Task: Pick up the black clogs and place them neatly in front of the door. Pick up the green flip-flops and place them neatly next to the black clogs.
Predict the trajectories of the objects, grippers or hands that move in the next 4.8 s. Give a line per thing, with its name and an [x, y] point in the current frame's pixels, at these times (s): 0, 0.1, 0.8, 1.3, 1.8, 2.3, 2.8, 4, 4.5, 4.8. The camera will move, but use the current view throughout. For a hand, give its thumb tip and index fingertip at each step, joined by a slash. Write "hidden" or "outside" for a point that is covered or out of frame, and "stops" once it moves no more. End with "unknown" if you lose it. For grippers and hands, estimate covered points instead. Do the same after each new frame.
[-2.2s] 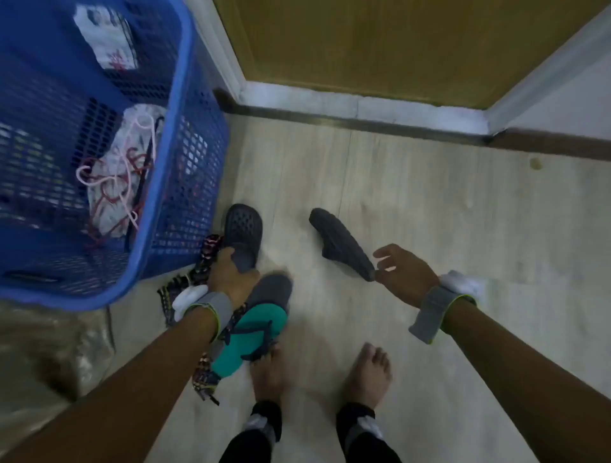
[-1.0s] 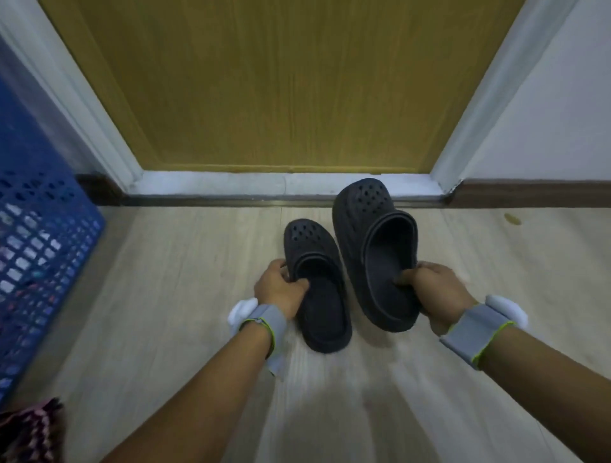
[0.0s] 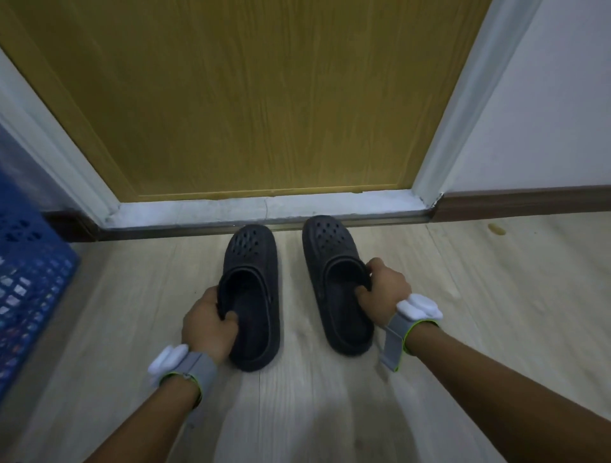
black clog: [337, 284] [354, 263] [382, 242] stops
black clog: [250, 296] [269, 273] [336, 236] stops
green flip-flop: outside outside outside outside outside outside [175, 453] [203, 338] [229, 247] [231, 247]
green flip-flop: outside outside outside outside outside outside outside [281, 325] [278, 248] [278, 247]
left hand: [229, 315]/[225, 297] [251, 291]/[245, 273] [328, 249]/[318, 225] [304, 264]/[290, 247] [68, 449]/[81, 436] outside [151, 388]/[143, 387] [175, 335]/[175, 335] [219, 252]/[207, 235] [230, 266]/[213, 244]
right hand: [358, 284]/[367, 274] [373, 267]/[381, 255] [397, 245]/[400, 242] [401, 252]/[412, 235] outside/[189, 440] outside [284, 372]/[296, 378] [306, 305]/[306, 290] [288, 258]/[295, 231] [272, 302]/[282, 261]

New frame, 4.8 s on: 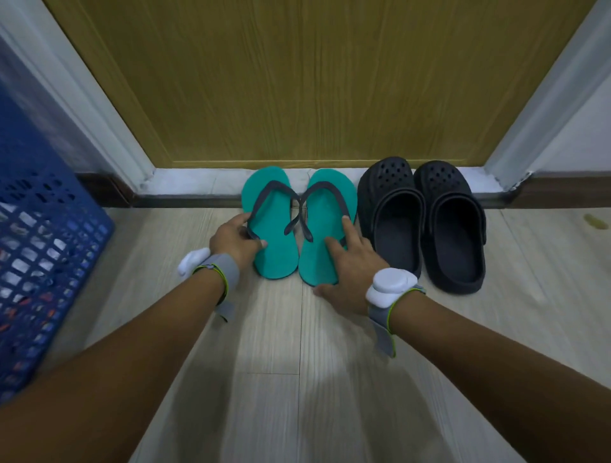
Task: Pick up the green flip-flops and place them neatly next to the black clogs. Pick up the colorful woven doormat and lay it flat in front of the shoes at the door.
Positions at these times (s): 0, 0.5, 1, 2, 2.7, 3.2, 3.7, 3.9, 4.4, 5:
green flip-flop: [271, 222] [277, 246] [286, 232] stops
green flip-flop: [326, 226] [330, 244] [337, 234] stops
colorful woven doormat: hidden hidden hidden outside outside outside [416, 400] [409, 396] [396, 435] outside
left hand: [268, 243]/[251, 218] [251, 265]/[259, 239] [248, 278]/[244, 251] outside [296, 393]/[284, 375] [254, 404]/[229, 389] [260, 318]/[238, 287] [288, 411]/[237, 383] outside/[219, 454] [270, 442]/[236, 352]
right hand: [316, 288]/[328, 242] [337, 305]/[339, 265] [347, 312]/[345, 260] outside/[82, 446] [466, 389]/[475, 394] [604, 355]/outside [538, 327]/[564, 307] [520, 416]/[591, 447] [540, 436]/[565, 374] outside/[435, 380]

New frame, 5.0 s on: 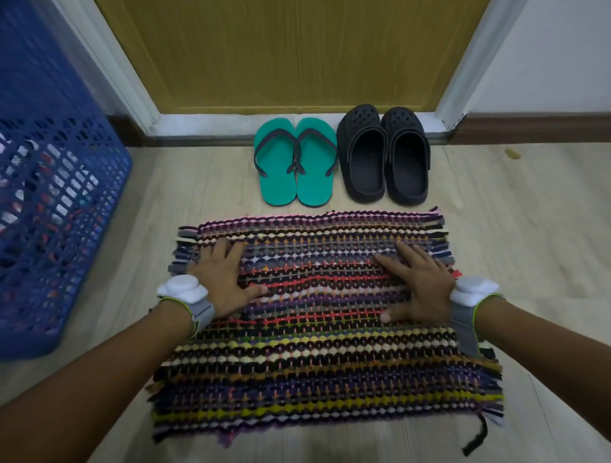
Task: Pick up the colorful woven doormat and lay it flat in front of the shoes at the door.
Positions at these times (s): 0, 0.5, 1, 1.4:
left hand: [269, 288]/[243, 241] [272, 287]/[251, 231] [270, 286]/[247, 235] [256, 273]/[244, 240]
right hand: [379, 317]/[378, 250] [382, 296]/[395, 235] [384, 297]/[399, 238] [389, 269]/[399, 238]

